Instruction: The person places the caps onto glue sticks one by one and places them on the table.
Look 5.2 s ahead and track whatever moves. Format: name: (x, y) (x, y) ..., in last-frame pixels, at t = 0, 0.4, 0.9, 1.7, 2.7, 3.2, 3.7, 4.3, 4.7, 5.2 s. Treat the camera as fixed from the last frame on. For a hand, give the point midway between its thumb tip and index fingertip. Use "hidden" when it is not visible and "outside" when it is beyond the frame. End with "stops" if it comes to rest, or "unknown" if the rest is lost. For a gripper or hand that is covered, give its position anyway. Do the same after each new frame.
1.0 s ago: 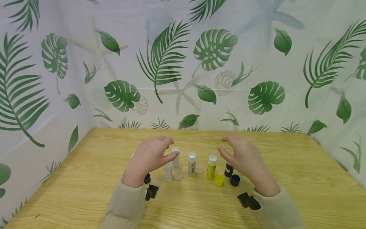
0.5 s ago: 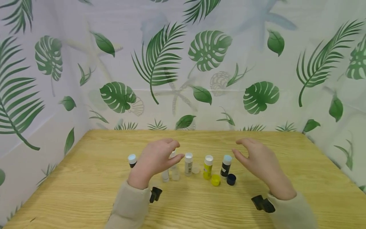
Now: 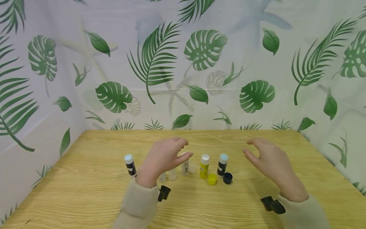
dark blue glue stick: (222, 167) (222, 167) (222, 167) (223, 166) (226, 166) (223, 154) (212, 142) (205, 148) (196, 151) (192, 153)
left hand: (195, 148) (211, 146) (223, 144) (228, 159) (228, 161) (227, 150) (217, 136) (215, 144) (205, 148) (201, 151)
right hand: (245, 144) (247, 143) (248, 144) (247, 146) (246, 146) (246, 147) (244, 148) (241, 148) (236, 140) (234, 143)

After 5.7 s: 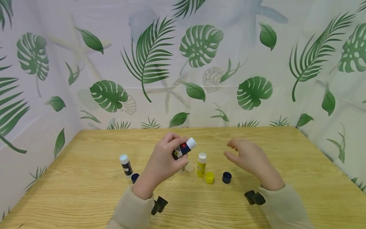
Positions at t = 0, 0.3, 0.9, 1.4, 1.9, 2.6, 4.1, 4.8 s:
dark blue glue stick cap: (227, 177) (227, 177) (227, 177) (225, 176) (225, 176) (225, 173) (203, 146) (204, 145)
left hand: (193, 145) (192, 145) (189, 143) (187, 141) (186, 141) (187, 141) (191, 143) (194, 146)
right hand: (228, 147) (225, 152) (223, 164) (224, 170) (225, 172) (226, 168) (207, 144) (208, 144)

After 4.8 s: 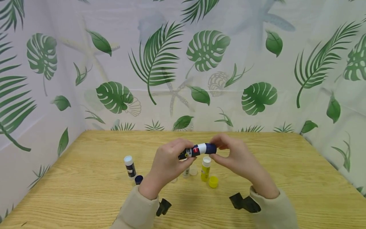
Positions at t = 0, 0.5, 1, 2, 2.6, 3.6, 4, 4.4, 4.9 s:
dark blue glue stick: (192, 151) (193, 150) (194, 149) (196, 156) (198, 150) (197, 151) (197, 151) (206, 148) (219, 142)
dark blue glue stick cap: (211, 149) (209, 145) (208, 145) (210, 151) (211, 141) (207, 138) (208, 139) (216, 135) (228, 130)
right hand: (214, 148) (213, 145) (213, 144) (215, 148) (217, 137) (207, 138) (208, 139) (215, 135) (226, 131)

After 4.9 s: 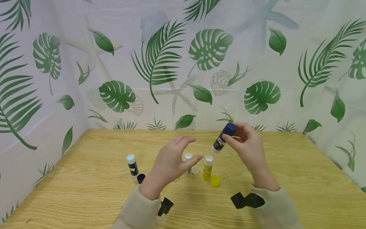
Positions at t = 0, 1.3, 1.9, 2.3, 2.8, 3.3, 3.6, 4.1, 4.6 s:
dark blue glue stick: (221, 142) (234, 152) stops
dark blue glue stick cap: (229, 130) (238, 141) stops
right hand: (228, 130) (238, 140) (239, 142) (239, 141) (239, 141) (238, 141) (242, 134) (238, 131) (237, 134)

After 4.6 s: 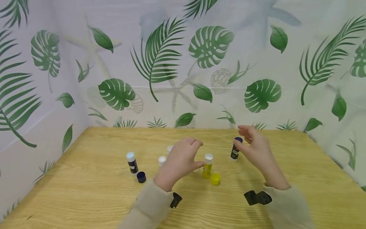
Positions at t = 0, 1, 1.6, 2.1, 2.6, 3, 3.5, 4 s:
yellow glue stick: (208, 167) (208, 167) (210, 164) (210, 158) (200, 148) (188, 146) stops
left hand: (208, 151) (218, 158) (215, 155) (215, 152) (206, 149) (195, 147) stops
right hand: (237, 132) (233, 135) (233, 135) (233, 136) (232, 137) (226, 141) (216, 157) (216, 172)

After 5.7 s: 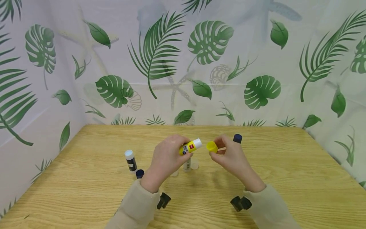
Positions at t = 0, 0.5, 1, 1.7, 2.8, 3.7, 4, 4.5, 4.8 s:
yellow glue stick: (190, 147) (192, 149) (193, 150) (194, 152) (198, 153) (199, 154) (199, 155) (197, 152) (193, 151)
yellow glue stick cap: (212, 147) (209, 149) (209, 148) (206, 149) (209, 149) (210, 149) (208, 148) (202, 142) (198, 140)
left hand: (196, 145) (198, 147) (199, 148) (200, 149) (204, 151) (206, 151) (206, 153) (205, 152) (202, 151)
right hand: (215, 146) (211, 147) (211, 147) (212, 146) (215, 147) (216, 146) (214, 144) (209, 140) (205, 139)

